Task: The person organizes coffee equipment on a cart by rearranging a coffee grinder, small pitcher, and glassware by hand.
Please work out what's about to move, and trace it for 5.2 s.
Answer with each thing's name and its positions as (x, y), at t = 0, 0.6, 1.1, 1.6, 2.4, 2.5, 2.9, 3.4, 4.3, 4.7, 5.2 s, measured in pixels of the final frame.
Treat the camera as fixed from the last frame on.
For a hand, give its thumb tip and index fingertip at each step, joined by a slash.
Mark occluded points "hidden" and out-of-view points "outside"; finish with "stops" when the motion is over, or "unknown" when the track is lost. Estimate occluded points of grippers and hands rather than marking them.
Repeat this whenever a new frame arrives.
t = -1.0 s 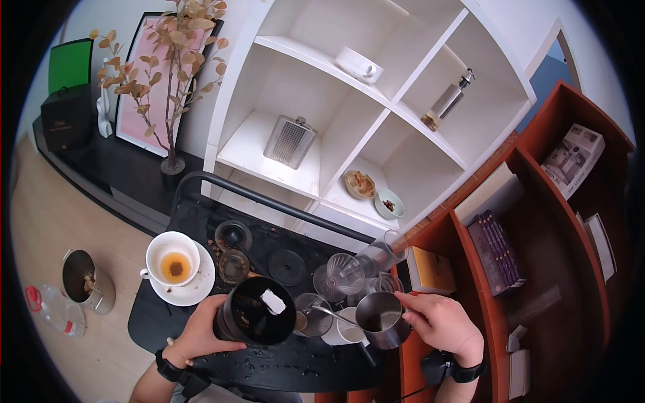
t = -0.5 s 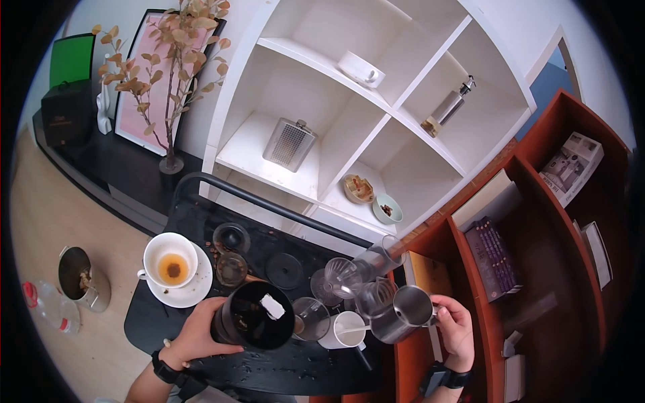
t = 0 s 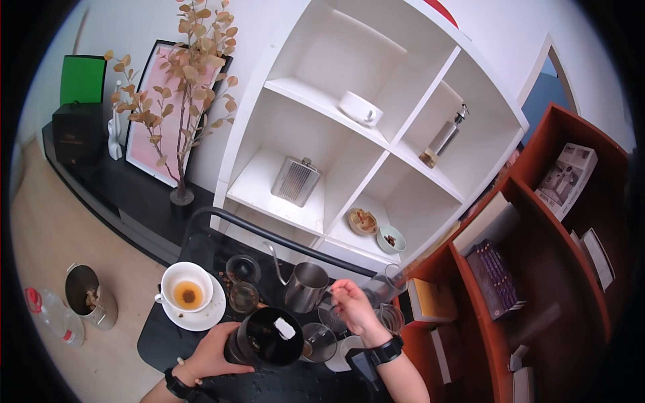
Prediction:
black handheld milk frother: hidden hidden hidden hidden (371, 376) (372, 378) (423, 389) (352, 370) (329, 357) (366, 364) (424, 396)
clear glass tumbler: (317, 343) (317, 343) (317, 343) (311, 347) (303, 353) stops
right hand: (334, 290)/(333, 286) (322, 308)/(314, 306) (321, 365)/(339, 327) (298, 363)/(316, 330) (363, 385)/(377, 372) (364, 385)/(378, 373) (423, 396)/(435, 389) (337, 381)/(363, 362) (321, 363)/(340, 350) (358, 367)/(382, 354) (441, 400)/(439, 398)

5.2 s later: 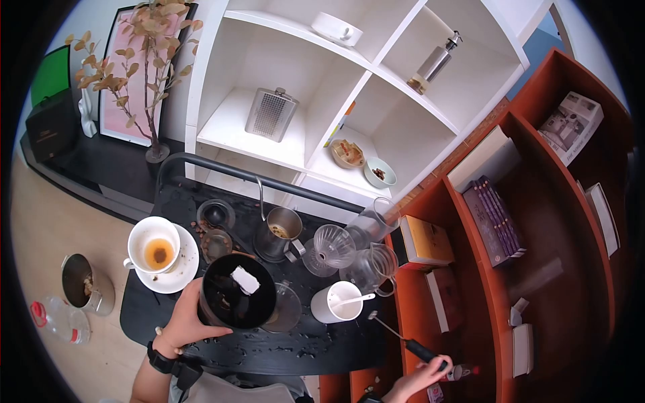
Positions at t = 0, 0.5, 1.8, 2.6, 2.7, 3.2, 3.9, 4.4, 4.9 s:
black cylindrical grinder container: (238, 292) (237, 291) (185, 306) (216, 309) (226, 308) (213, 304) (248, 279) (249, 291) (249, 284)
black handheld milk frother: (422, 353) (361, 334) (356, 334) (356, 334) (356, 334) (356, 334) hidden hidden hidden
clear glass tumbler: (283, 308) (283, 308) (274, 309) (316, 295) (331, 309) (382, 349) (351, 317) (136, 209) (157, 171)
left hand: (230, 333)/(210, 280) (231, 333)/(211, 280) (196, 346)/(178, 287) (215, 344)/(199, 287) (221, 343)/(206, 288) (223, 344)/(207, 286) (241, 321)/(227, 262) stops
right hand: (441, 357)/(439, 355) (358, 341)/(370, 333) (260, 332)/(295, 289) (302, 316)/(356, 274) (321, 331)/(371, 288) (373, 365)/(415, 339) (322, 347)/(403, 272) (178, 244)/(135, 180) (186, 230)/(184, 125)

